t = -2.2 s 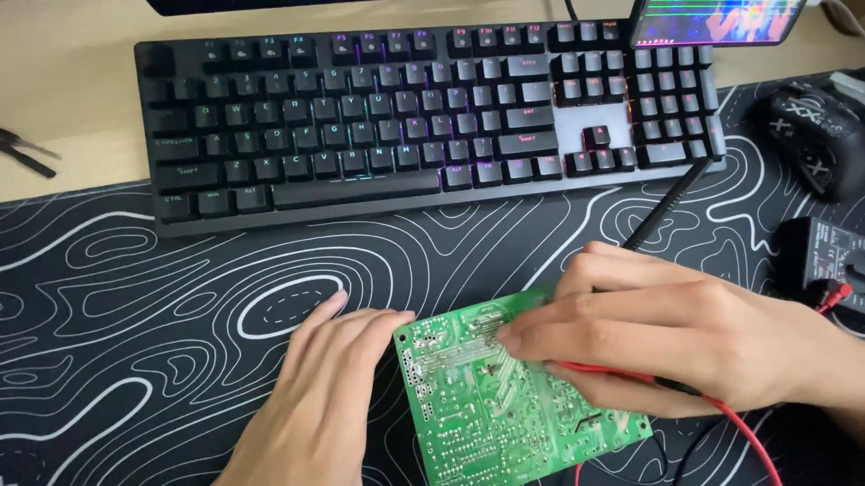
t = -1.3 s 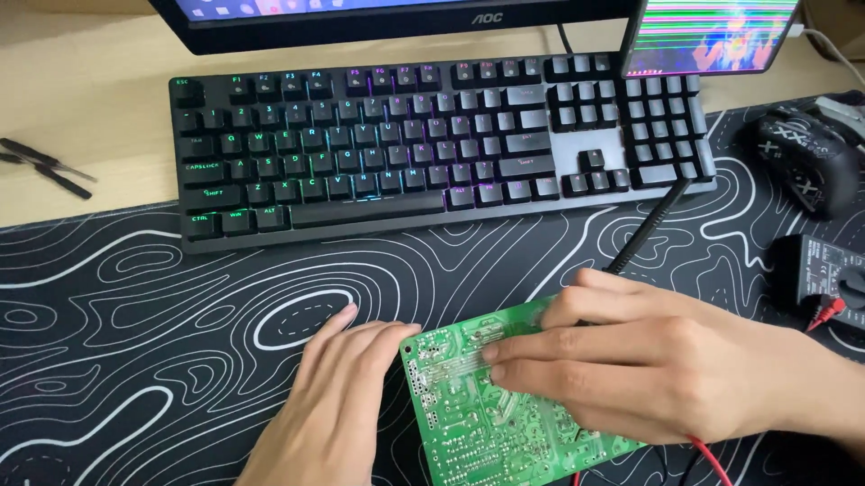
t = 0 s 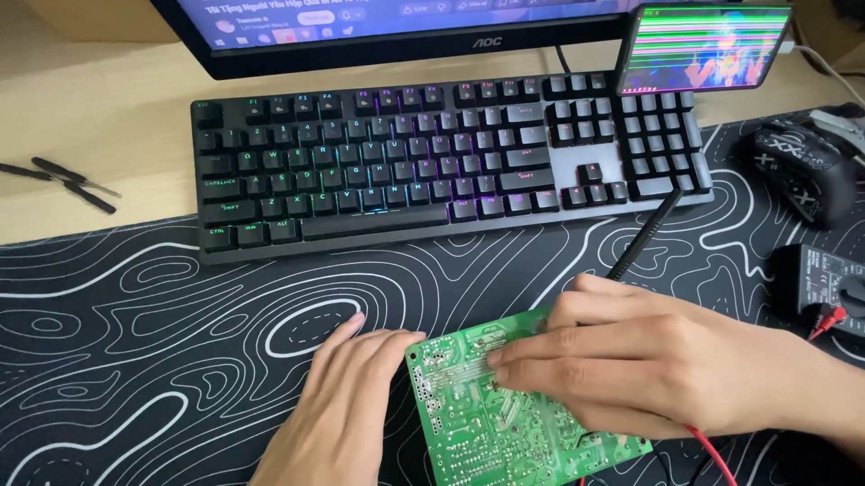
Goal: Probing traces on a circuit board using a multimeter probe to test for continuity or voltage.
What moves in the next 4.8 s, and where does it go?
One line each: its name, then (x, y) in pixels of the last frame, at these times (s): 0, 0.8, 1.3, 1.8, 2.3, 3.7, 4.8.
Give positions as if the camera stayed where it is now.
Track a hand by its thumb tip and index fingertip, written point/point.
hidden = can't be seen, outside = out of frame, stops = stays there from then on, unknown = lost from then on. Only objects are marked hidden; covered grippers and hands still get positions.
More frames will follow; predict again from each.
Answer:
red multimeter probe: (595, 394) (666, 396) (549, 345) (525, 359) (546, 389) (610, 418) (618, 394)
black multimeter probe: (622, 266) (685, 262) (698, 238) (679, 231) (650, 271) (647, 282) (641, 280)
left hand: (459, 473)/(420, 338) (584, 462)/(575, 301) (511, 365)/(535, 324) (507, 381)/(509, 367) (542, 414)/(536, 394) (575, 428)/(548, 430) (554, 407)/(509, 404)
right hand: (547, 408)/(492, 376) (786, 436)/(545, 408) (660, 353)/(583, 337) (570, 407)/(564, 325) (568, 408)/(567, 355) (595, 456)/(564, 402) (589, 421)/(558, 385)

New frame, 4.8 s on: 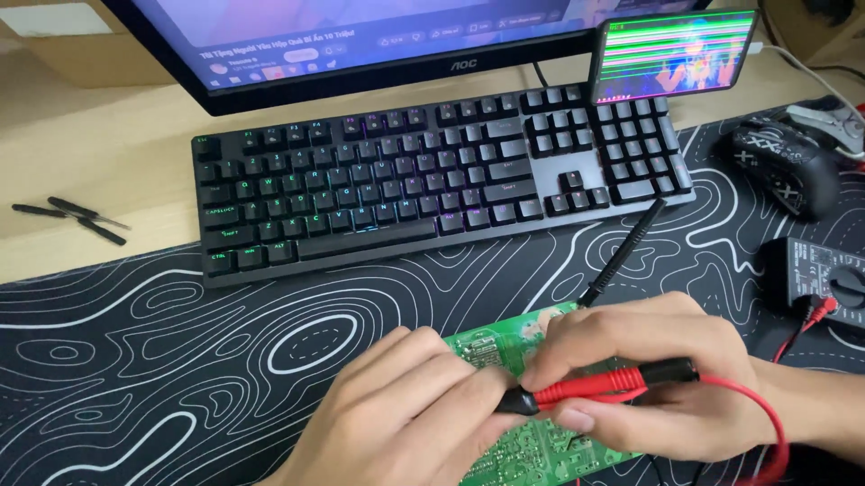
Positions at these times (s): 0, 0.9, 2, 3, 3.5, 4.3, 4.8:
red multimeter probe: (588, 387) (593, 401) (564, 375) (512, 397) (480, 370) (502, 381) (522, 385)
black multimeter probe: (603, 278) (602, 278) (596, 273) (590, 277) (584, 267) (593, 272) (604, 273)
left hand: (529, 404)/(487, 403) (531, 399)/(484, 403) (413, 369)/(393, 406) (428, 367)/(396, 409) (428, 371)/(399, 410) (419, 386)/(396, 412) (419, 381)/(396, 405)
right hand: (561, 415)/(532, 382) (550, 417)/(539, 391) (529, 388)/(521, 380) (473, 400)/(468, 393) (442, 388)/(444, 382) (464, 400)/(458, 385) (483, 394)/(499, 400)

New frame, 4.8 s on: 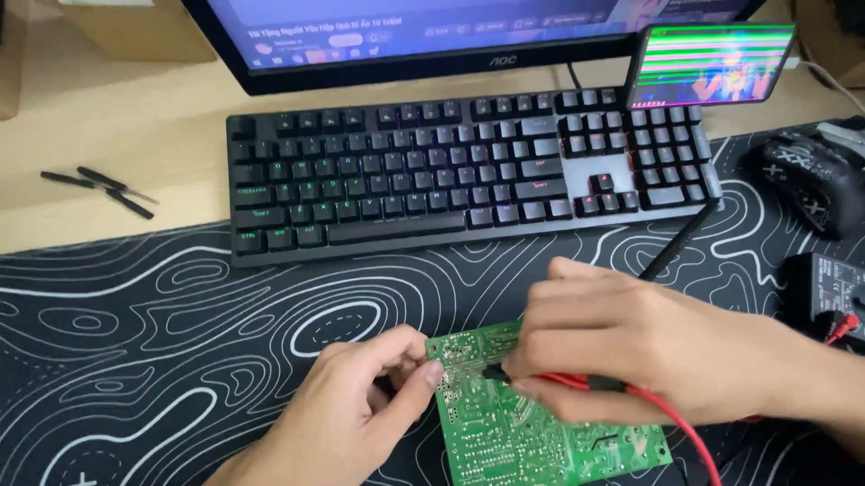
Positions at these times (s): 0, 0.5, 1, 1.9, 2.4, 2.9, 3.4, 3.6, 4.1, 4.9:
red multimeter probe: (557, 381) (554, 369) (534, 370) (489, 384) (561, 409) (556, 400) (575, 398) (559, 395) (564, 405) (564, 397)
black multimeter probe: (649, 274) (629, 271) (616, 275) (617, 287) (617, 286) (615, 288) (619, 282) (614, 285) (621, 285) (633, 286)
left hand: (439, 372)/(415, 394) (431, 375)/(409, 414) (436, 376)/(411, 408) (440, 383)/(417, 409) (437, 375)/(422, 407) (436, 375)/(419, 414) (435, 380)/(420, 413) (436, 381)/(419, 413) (438, 379)/(414, 411) (432, 374)/(414, 406)
right hand: (517, 387)/(532, 394) (506, 378)/(509, 377) (489, 377)/(483, 366) (455, 389)/(453, 376) (536, 392)/(550, 430) (517, 403)/(514, 406) (539, 391)/(539, 418) (521, 389)/(538, 415) (537, 387)/(563, 438) (521, 399)/(529, 406)

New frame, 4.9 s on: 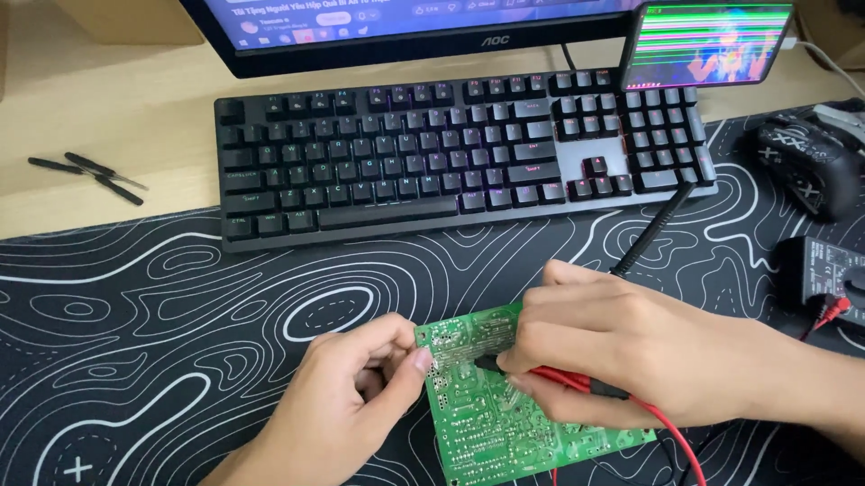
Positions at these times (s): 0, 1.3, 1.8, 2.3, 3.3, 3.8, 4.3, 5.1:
red multimeter probe: (554, 375) (551, 379) (554, 383) (564, 394) (566, 388) (563, 387) (565, 392) (575, 393)
right hand: (512, 378)/(520, 385) (507, 365)/(521, 382) (528, 360)/(550, 401) (539, 371)/(595, 417) (541, 362)/(591, 410) (530, 365)/(571, 402) (534, 366)/(571, 412) (547, 358)/(580, 411)

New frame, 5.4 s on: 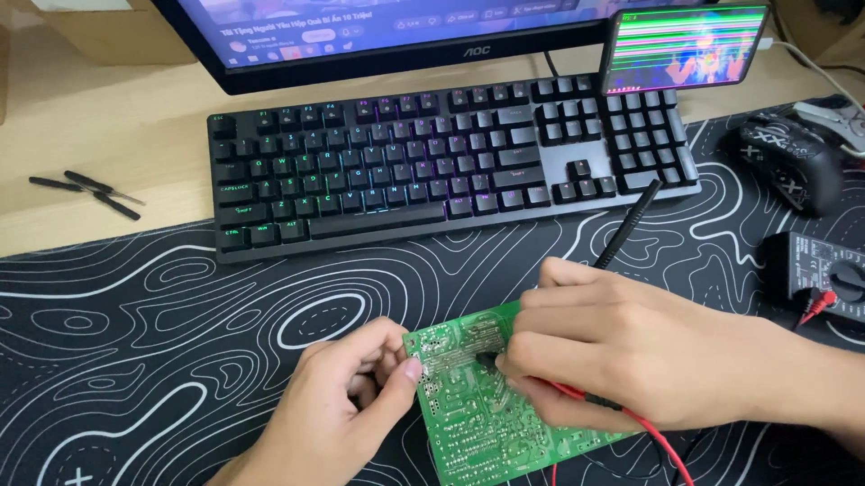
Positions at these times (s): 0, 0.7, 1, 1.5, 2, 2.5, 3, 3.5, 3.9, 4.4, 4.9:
red multimeter probe: (557, 386) (564, 386) (563, 386) (566, 389) (571, 385) (582, 371) (575, 372) stops
left hand: (421, 366)/(402, 385) (420, 366)/(404, 387) (419, 364)/(399, 392) (422, 366)/(404, 396) (423, 363)/(400, 397) (421, 369)/(403, 394) (421, 371)/(401, 399) (412, 360)/(397, 403) (416, 366)/(398, 396) (415, 368)/(396, 397) (411, 370)/(404, 394)
right hand: (531, 355)/(573, 406) (544, 356)/(578, 404) (544, 356)/(575, 405) (548, 354)/(579, 407) (556, 354)/(583, 409) (557, 350)/(577, 396) (550, 344)/(596, 401) stops

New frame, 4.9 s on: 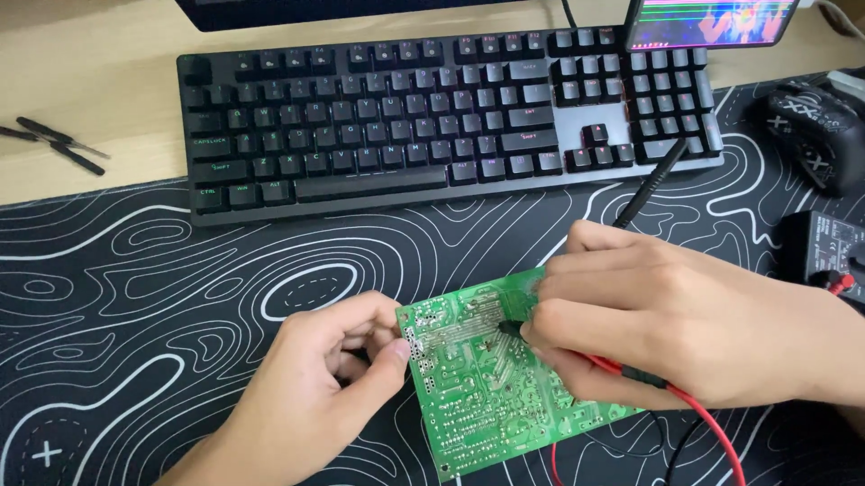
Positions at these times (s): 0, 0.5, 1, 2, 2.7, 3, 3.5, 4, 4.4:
left hand: (406, 345)/(398, 370) (409, 352)/(392, 372) (402, 339)/(391, 370) (405, 341)/(393, 370) (400, 337)/(387, 374) (403, 336)/(395, 367) (405, 341)/(396, 368) (401, 337)/(413, 340) (400, 335)/(403, 363)

